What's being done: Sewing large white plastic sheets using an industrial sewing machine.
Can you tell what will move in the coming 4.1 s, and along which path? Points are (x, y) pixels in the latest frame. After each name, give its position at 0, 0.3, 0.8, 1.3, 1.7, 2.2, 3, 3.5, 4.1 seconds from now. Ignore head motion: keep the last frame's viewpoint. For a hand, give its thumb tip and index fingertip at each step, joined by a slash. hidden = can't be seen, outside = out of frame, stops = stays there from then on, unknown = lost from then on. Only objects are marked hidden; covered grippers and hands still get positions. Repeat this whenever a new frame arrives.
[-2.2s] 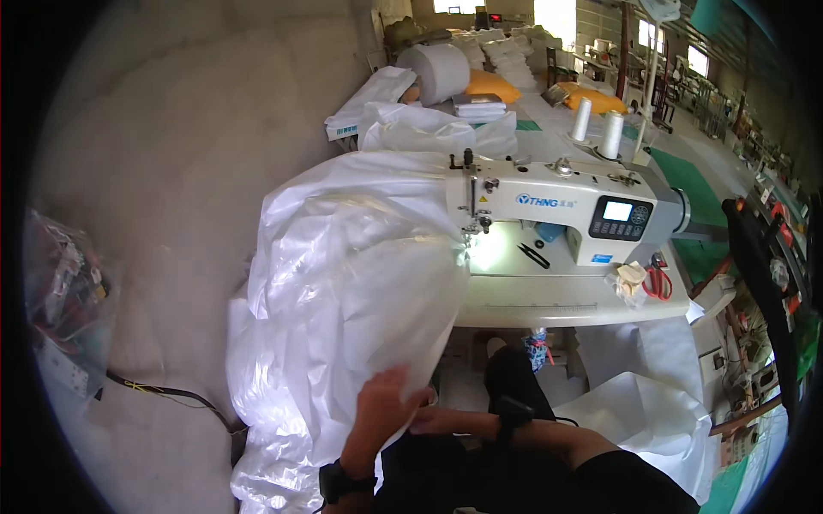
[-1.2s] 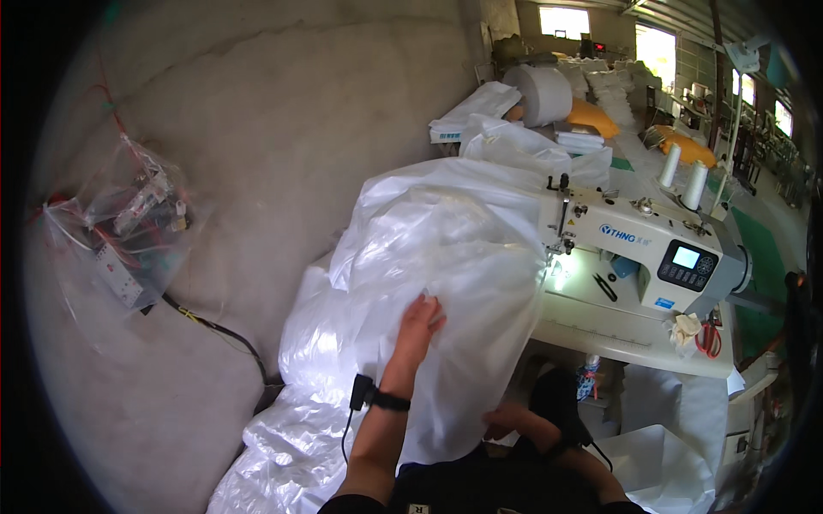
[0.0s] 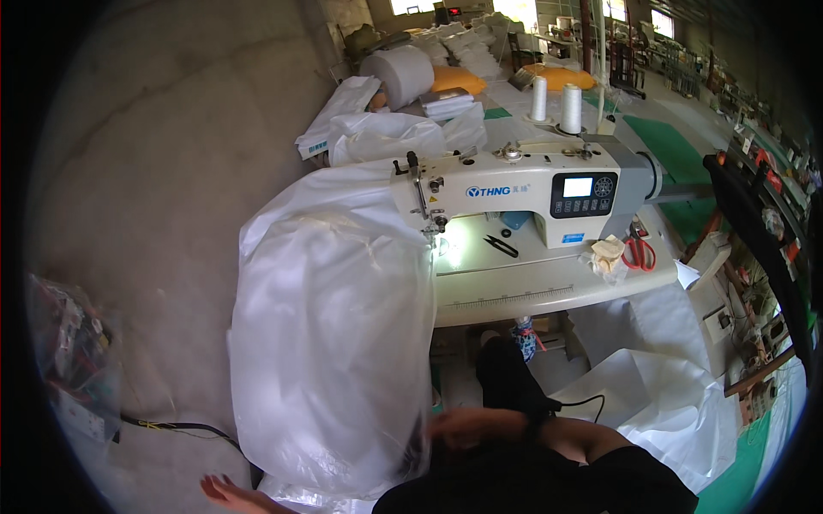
large white plastic sheet: (334, 328) (337, 324) (339, 310) (337, 306) (332, 305) (341, 301) (336, 306) (342, 322) (345, 315)
left hand: (213, 483)/(208, 480) (384, 342)/(372, 318) (386, 312)/(379, 307) (427, 324)/(426, 321) (419, 266)/(427, 256) (384, 297)/(384, 279) (359, 270)/(349, 255) (303, 351)/(288, 330) (376, 344)/(363, 325)
right hand: (429, 433)/(426, 437) (417, 346)/(416, 348) (425, 355)/(431, 351) (434, 320)/(440, 324) (429, 310)/(439, 294) (445, 322)/(447, 297) (439, 300)/(447, 293) (429, 442)/(426, 445) (432, 397)/(436, 389)

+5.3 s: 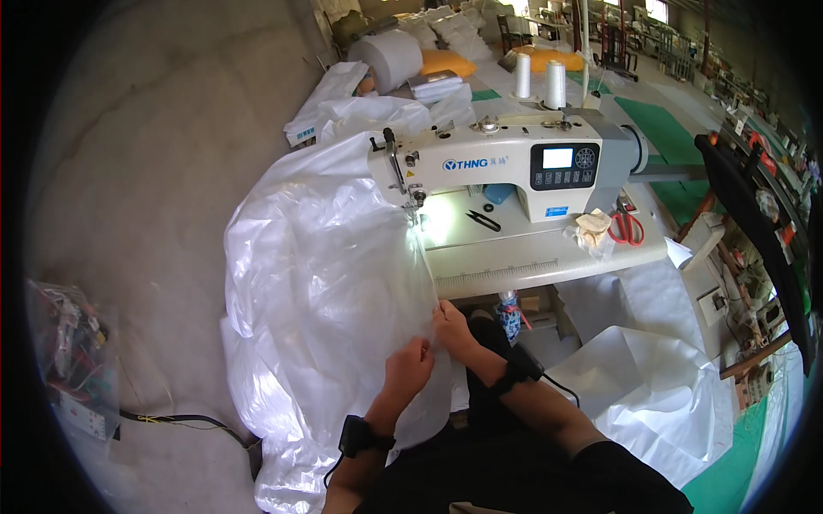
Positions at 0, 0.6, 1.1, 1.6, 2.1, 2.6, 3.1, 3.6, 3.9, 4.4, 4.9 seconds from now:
large white plastic sheet: (332, 302) (331, 291) (325, 274) (324, 265) (325, 287) (342, 278) (325, 283) (332, 274) (334, 275) (335, 278) (322, 262)
left hand: (431, 351)/(426, 348) (326, 317)/(311, 302) (327, 282)/(316, 269) (329, 257)/(319, 245) (452, 382)/(448, 356) (294, 412)/(292, 411) (363, 400)/(356, 390) (429, 336)/(427, 330) (450, 340)/(446, 340) (423, 371)/(417, 348) (282, 363)/(279, 353)
right hand: (433, 308)/(432, 308) (426, 322)/(427, 289) (419, 276)/(422, 249) (417, 274)/(427, 261) (447, 339)/(439, 344) (481, 333)/(473, 334) (453, 351)/(447, 346) (450, 342)/(451, 330) (448, 345)/(440, 343) (458, 342)/(449, 340) (430, 352)/(429, 322)

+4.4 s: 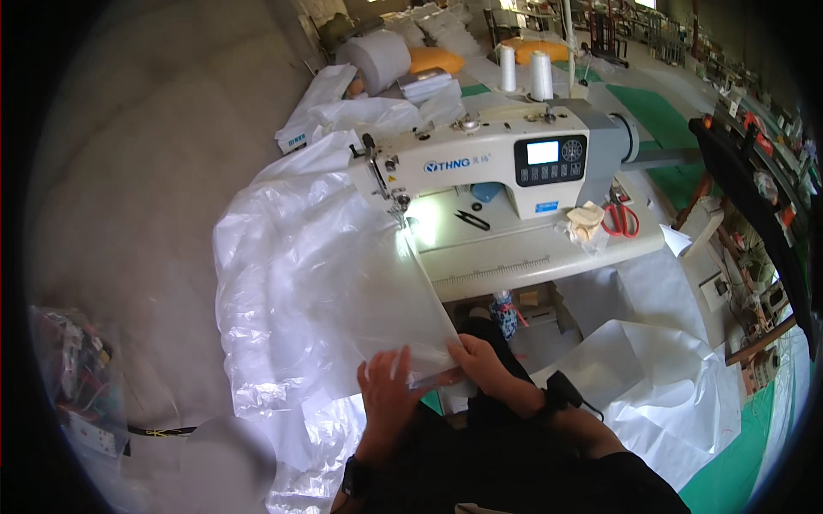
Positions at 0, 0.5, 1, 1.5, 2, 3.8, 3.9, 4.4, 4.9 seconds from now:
large white plastic sheet: (321, 289) (310, 273) (302, 258) (298, 248) (305, 230) (294, 242) (294, 242) (288, 252) (287, 253)
left hand: (416, 377)/(407, 354) (279, 374)/(275, 365) (284, 322)/(277, 316) (291, 287)/(289, 287) (292, 289)/(292, 290) (396, 244)/(396, 239) (397, 244)/(396, 239) (400, 238)/(396, 242) (401, 239)/(394, 241)
right hand: (449, 346)/(440, 344) (422, 356)/(419, 327) (413, 308)/(416, 294) (415, 266)/(414, 251) (415, 255)/(418, 242) (407, 237)/(412, 239) (408, 237)/(414, 239) (410, 239)/(416, 236) (417, 248)/(413, 240)

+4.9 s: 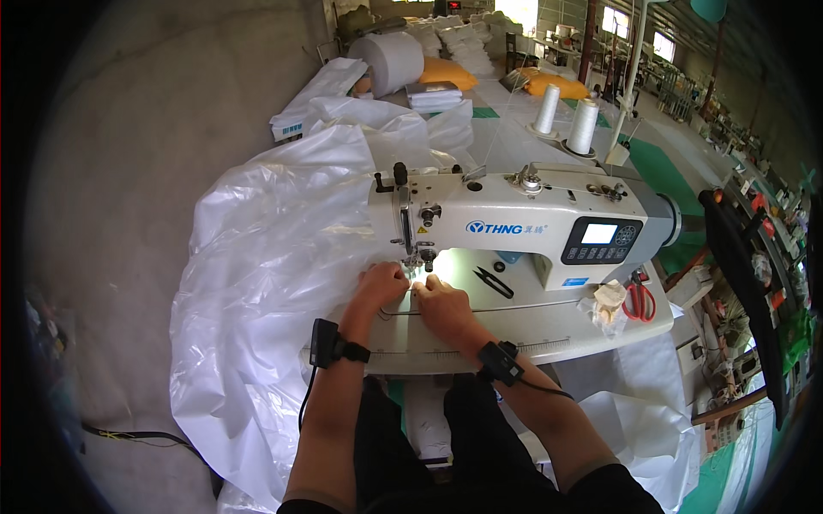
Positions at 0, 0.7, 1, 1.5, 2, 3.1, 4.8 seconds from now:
large white plastic sheet: (273, 276) (282, 267) (268, 252) (293, 327) (329, 343) (306, 382) (300, 334)
left hand: (407, 282)/(398, 281) (384, 283)/(377, 274) (284, 309)/(285, 309) (457, 411)/(450, 395) (302, 300)/(283, 288) (358, 325)/(361, 303) (296, 285)/(287, 267)
right hand: (428, 299)/(423, 289) (426, 293)/(426, 279) (416, 310)/(412, 304) (448, 427)/(439, 427) (478, 415)/(469, 409) (408, 370)/(414, 366) (374, 434)/(390, 418)

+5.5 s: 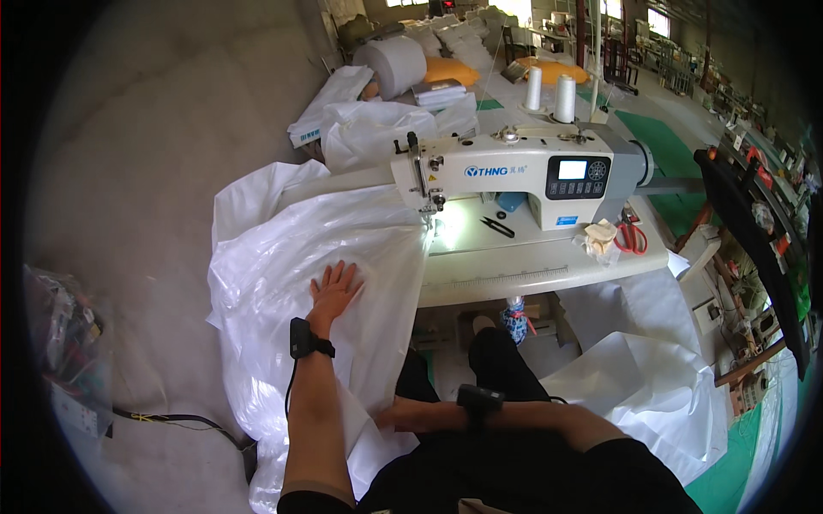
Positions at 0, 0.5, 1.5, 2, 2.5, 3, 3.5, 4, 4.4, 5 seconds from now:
large white plastic sheet: (328, 302) (334, 299) (352, 316) (341, 314) (341, 307) (348, 299) (338, 305) (336, 290) (340, 276) (337, 287)
left hand: (368, 283)/(356, 262) (426, 372)/(423, 367) (423, 360)/(416, 352) (392, 392)/(388, 394) (410, 347)/(408, 345) (451, 345)/(444, 347) (428, 283)/(440, 273) (337, 282)/(324, 268) (339, 250)/(326, 239) (443, 380)/(443, 373)
right hand: (385, 415)/(377, 408) (437, 345)/(430, 345) (454, 356)/(448, 361) (436, 388)/(436, 399) (439, 320)/(449, 304) (451, 293)/(452, 291) (455, 305)/(457, 285) (440, 280)/(444, 261) (442, 253)/(444, 240) (436, 345)/(434, 343)

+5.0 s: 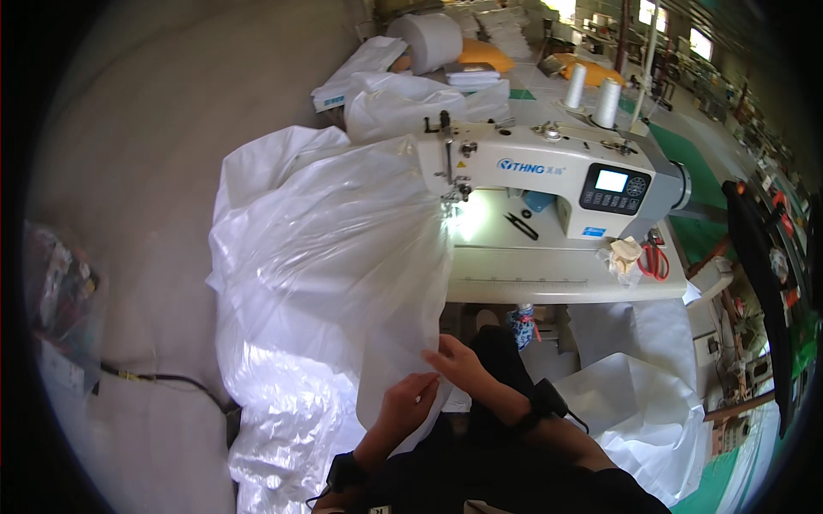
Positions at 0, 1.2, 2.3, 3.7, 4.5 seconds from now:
large white plastic sheet: (337, 276) (347, 266) (354, 284) (345, 271) (344, 288)
left hand: (437, 386)/(438, 379) (337, 244)/(334, 225) (429, 344)/(424, 326) (436, 409)/(436, 401) (451, 417)/(449, 408)
right hand: (434, 348)/(432, 344) (413, 393)/(407, 389) (448, 335)/(449, 329) (445, 286)/(450, 270) (473, 335)/(468, 328)

